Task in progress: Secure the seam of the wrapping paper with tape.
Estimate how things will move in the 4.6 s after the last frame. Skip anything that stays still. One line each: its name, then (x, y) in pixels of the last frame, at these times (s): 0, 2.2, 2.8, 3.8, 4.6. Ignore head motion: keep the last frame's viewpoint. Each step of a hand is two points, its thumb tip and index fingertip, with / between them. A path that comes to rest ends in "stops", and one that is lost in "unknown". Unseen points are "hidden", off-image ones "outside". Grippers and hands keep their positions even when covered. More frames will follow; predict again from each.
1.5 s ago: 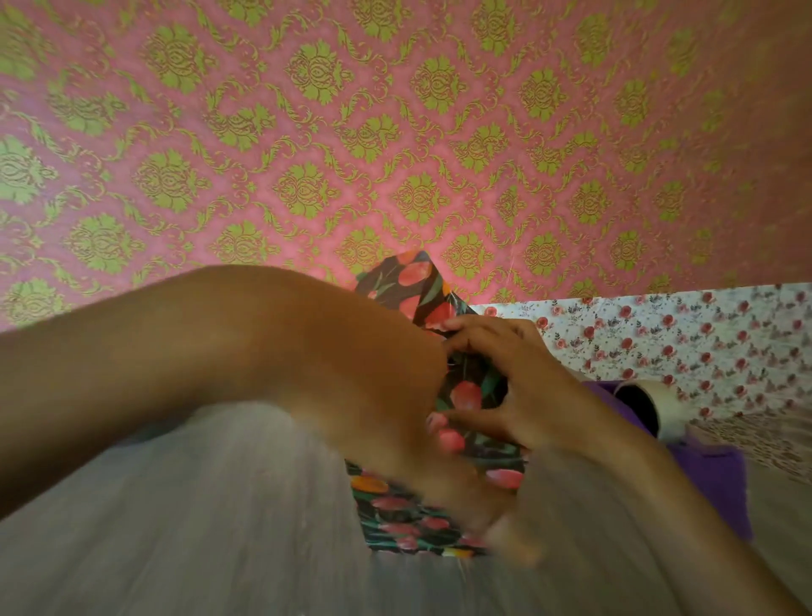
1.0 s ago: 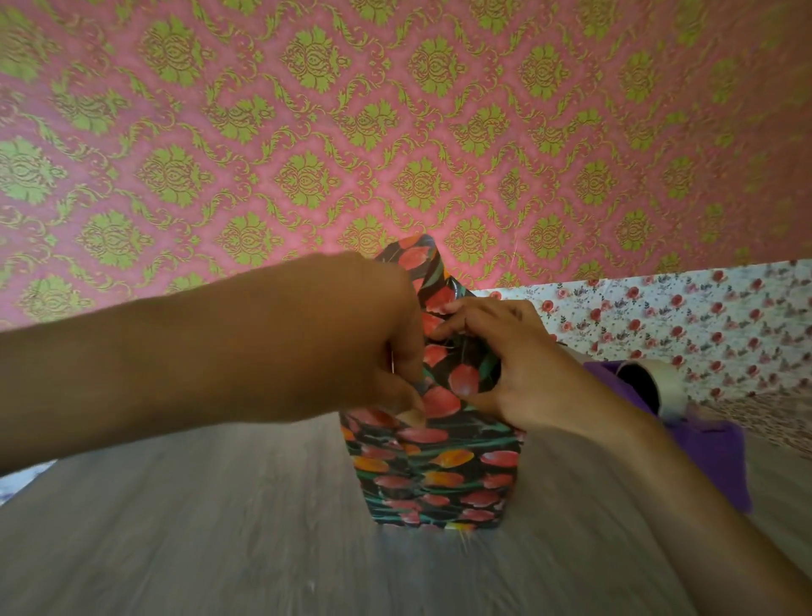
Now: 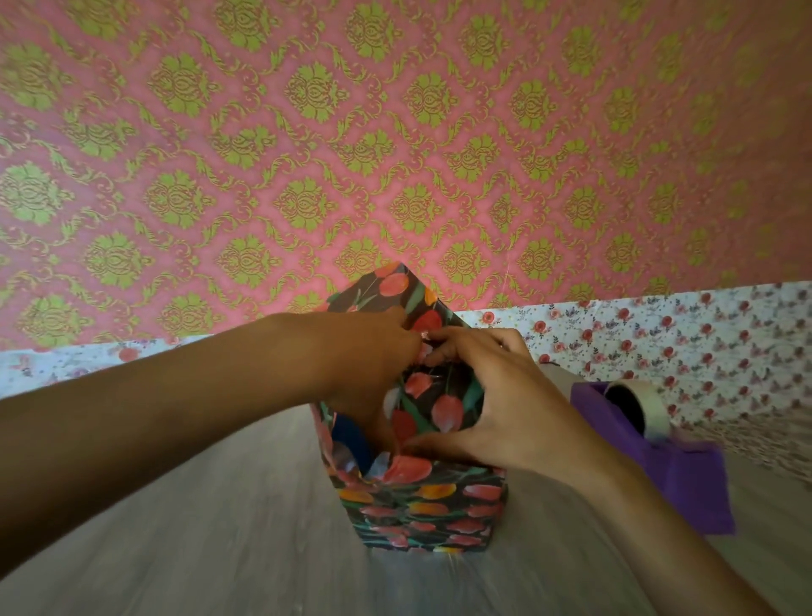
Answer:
left hand: (403, 454)/(430, 359) (389, 472)/(399, 375) (405, 451)/(417, 345) (401, 464)/(413, 353) (402, 469)/(418, 363)
right hand: (402, 450)/(411, 356) (694, 479)/(704, 475) (445, 331)/(448, 332) (388, 350)/(457, 262) (666, 391)/(694, 391)

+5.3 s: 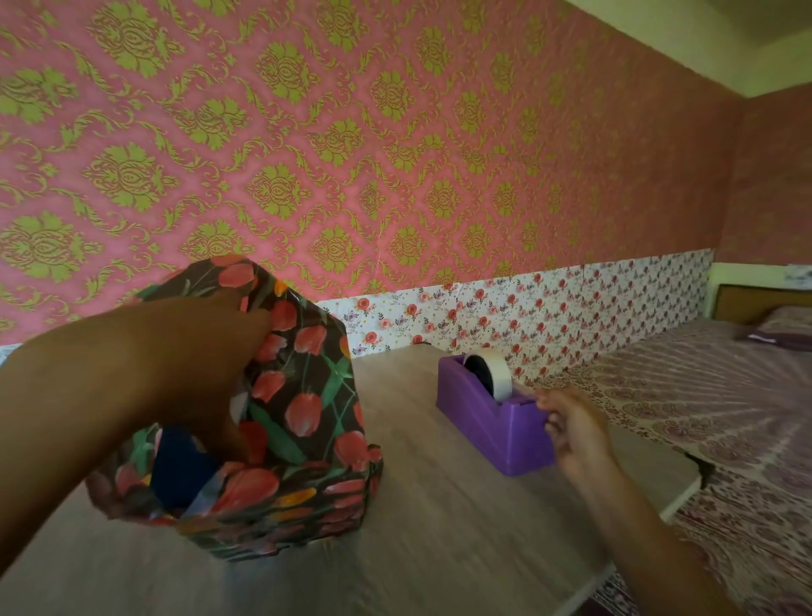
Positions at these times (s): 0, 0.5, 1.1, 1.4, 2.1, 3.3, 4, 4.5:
right hand: (532, 408)/(543, 397) (526, 413)/(525, 416) (479, 384)/(471, 387) (260, 401)/(244, 400) (210, 427)/(273, 311) (256, 398)/(295, 305) (281, 383)/(293, 310) (278, 393)/(295, 308)

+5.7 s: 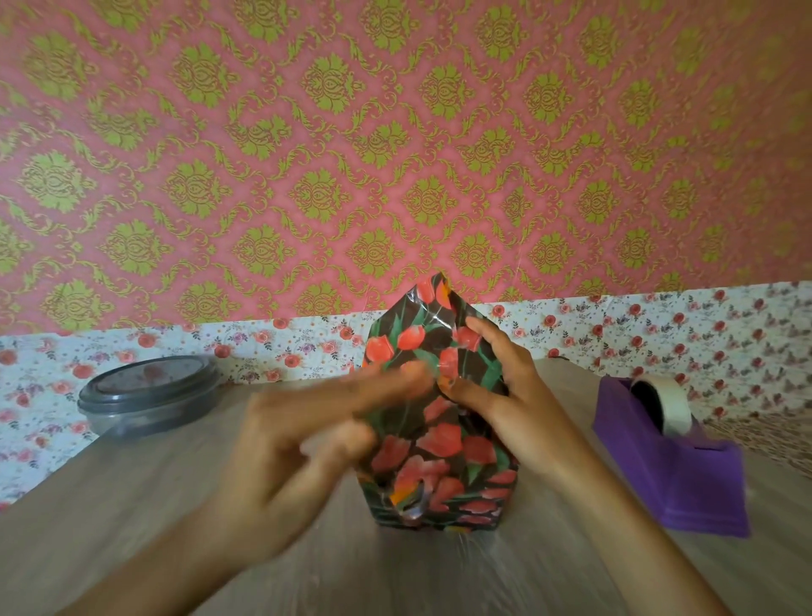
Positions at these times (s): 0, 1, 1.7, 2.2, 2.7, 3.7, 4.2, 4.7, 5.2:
box wrapped in tulip-print paper: (438, 417) (434, 427) (436, 432) (428, 431) (430, 431) (438, 439) (436, 434) stops
left hand: (444, 529)/(447, 352) (434, 480)/(457, 319) (440, 490)/(458, 316) (412, 476)/(450, 323) (442, 494)/(452, 276) (448, 500)/(451, 281) (443, 500)/(461, 308) (437, 506)/(491, 352) (429, 497)/(458, 289)
right hand: (438, 376)/(460, 305) (466, 403)/(488, 302) (686, 416)/(708, 413) (701, 484)/(712, 473) (664, 448)/(670, 447) (430, 354)/(465, 313) (621, 389)/(647, 385) (691, 408)/(703, 433) (698, 424)/(721, 418)

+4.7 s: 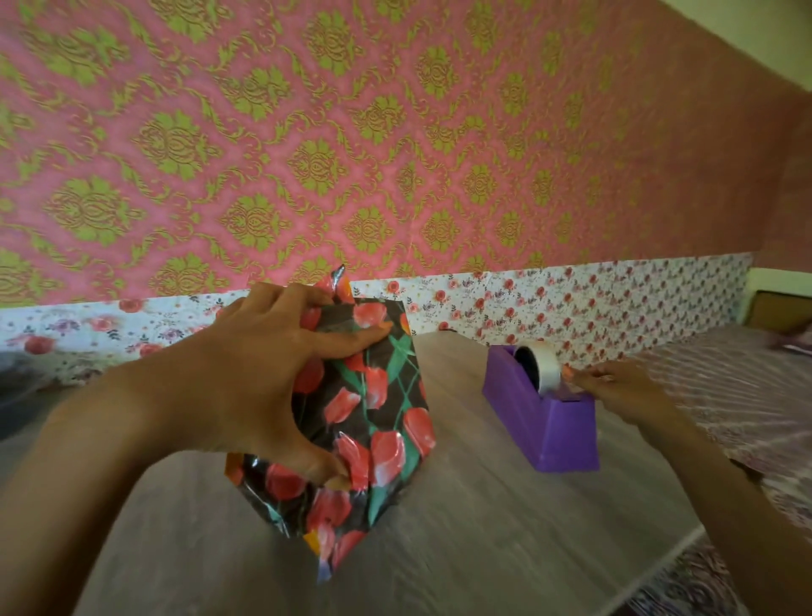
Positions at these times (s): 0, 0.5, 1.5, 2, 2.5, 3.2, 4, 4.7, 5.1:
box wrapped in tulip-print paper: (335, 422) (339, 421) (337, 417) (334, 421) (331, 416) (336, 406) (322, 402) stops
left hand: (346, 505)/(398, 327) (337, 497)/(360, 259) (341, 484)/(348, 279) (348, 481)/(348, 274) (352, 473)/(341, 277) (287, 317)/(321, 295) (313, 366)/(322, 351) (322, 327)/(311, 355) (313, 324)/(288, 375)
right hand: (561, 368)/(569, 387) (566, 380)/(582, 374) (534, 370)/(517, 359) (324, 399)/(336, 339) (365, 400)/(383, 358) (375, 335)/(386, 306) (356, 409)/(344, 350) (357, 322)/(364, 366) (320, 324)/(328, 333)

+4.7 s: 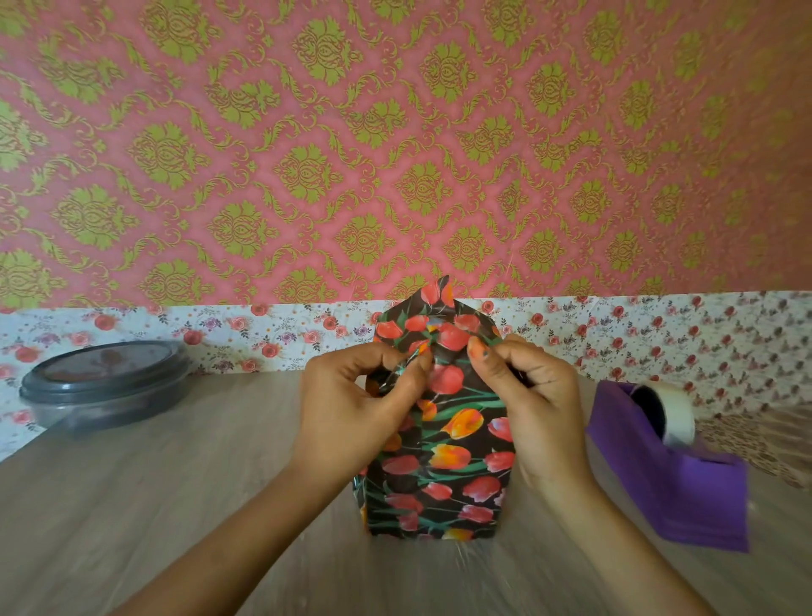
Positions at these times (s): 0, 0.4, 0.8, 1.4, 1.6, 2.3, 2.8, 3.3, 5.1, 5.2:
left hand: (441, 349)/(427, 375) (433, 346)/(403, 392) (389, 310)/(421, 364) (420, 387)/(387, 306) (417, 381)/(395, 312) (459, 370)/(410, 333) (449, 365)/(392, 329) (451, 354)/(395, 329) (417, 339)/(388, 334) (463, 360)/(402, 336)
right hand: (473, 347)/(475, 390) (442, 347)/(445, 355) (451, 335)/(441, 355) (439, 339)/(437, 343) (429, 342)/(442, 344) (428, 352)/(453, 294) (430, 343)/(465, 267) (471, 410)/(482, 314) (693, 488)/(701, 492) (703, 493)/(707, 493)

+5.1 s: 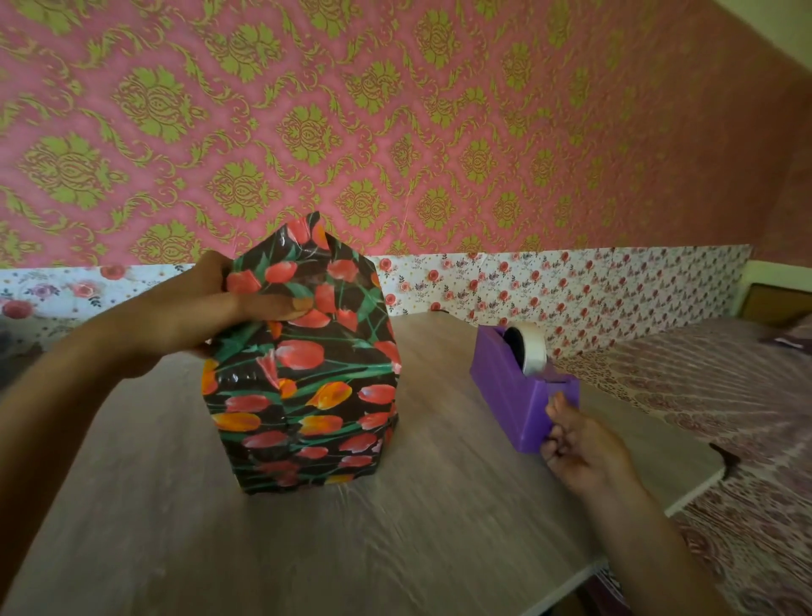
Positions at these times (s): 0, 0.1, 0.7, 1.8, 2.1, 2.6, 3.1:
left hand: (285, 287)/(256, 285) (321, 300)/(268, 284) (307, 336)/(303, 290) (309, 338)/(299, 293) (295, 341)/(297, 291) (304, 344)/(304, 300) (337, 355)/(300, 295)
right hand: (540, 404)/(545, 406) (546, 407)/(548, 405) (305, 367)/(295, 347) (530, 352)/(543, 362) (553, 361)/(570, 354) (539, 406)/(546, 405) (307, 367)/(311, 357)

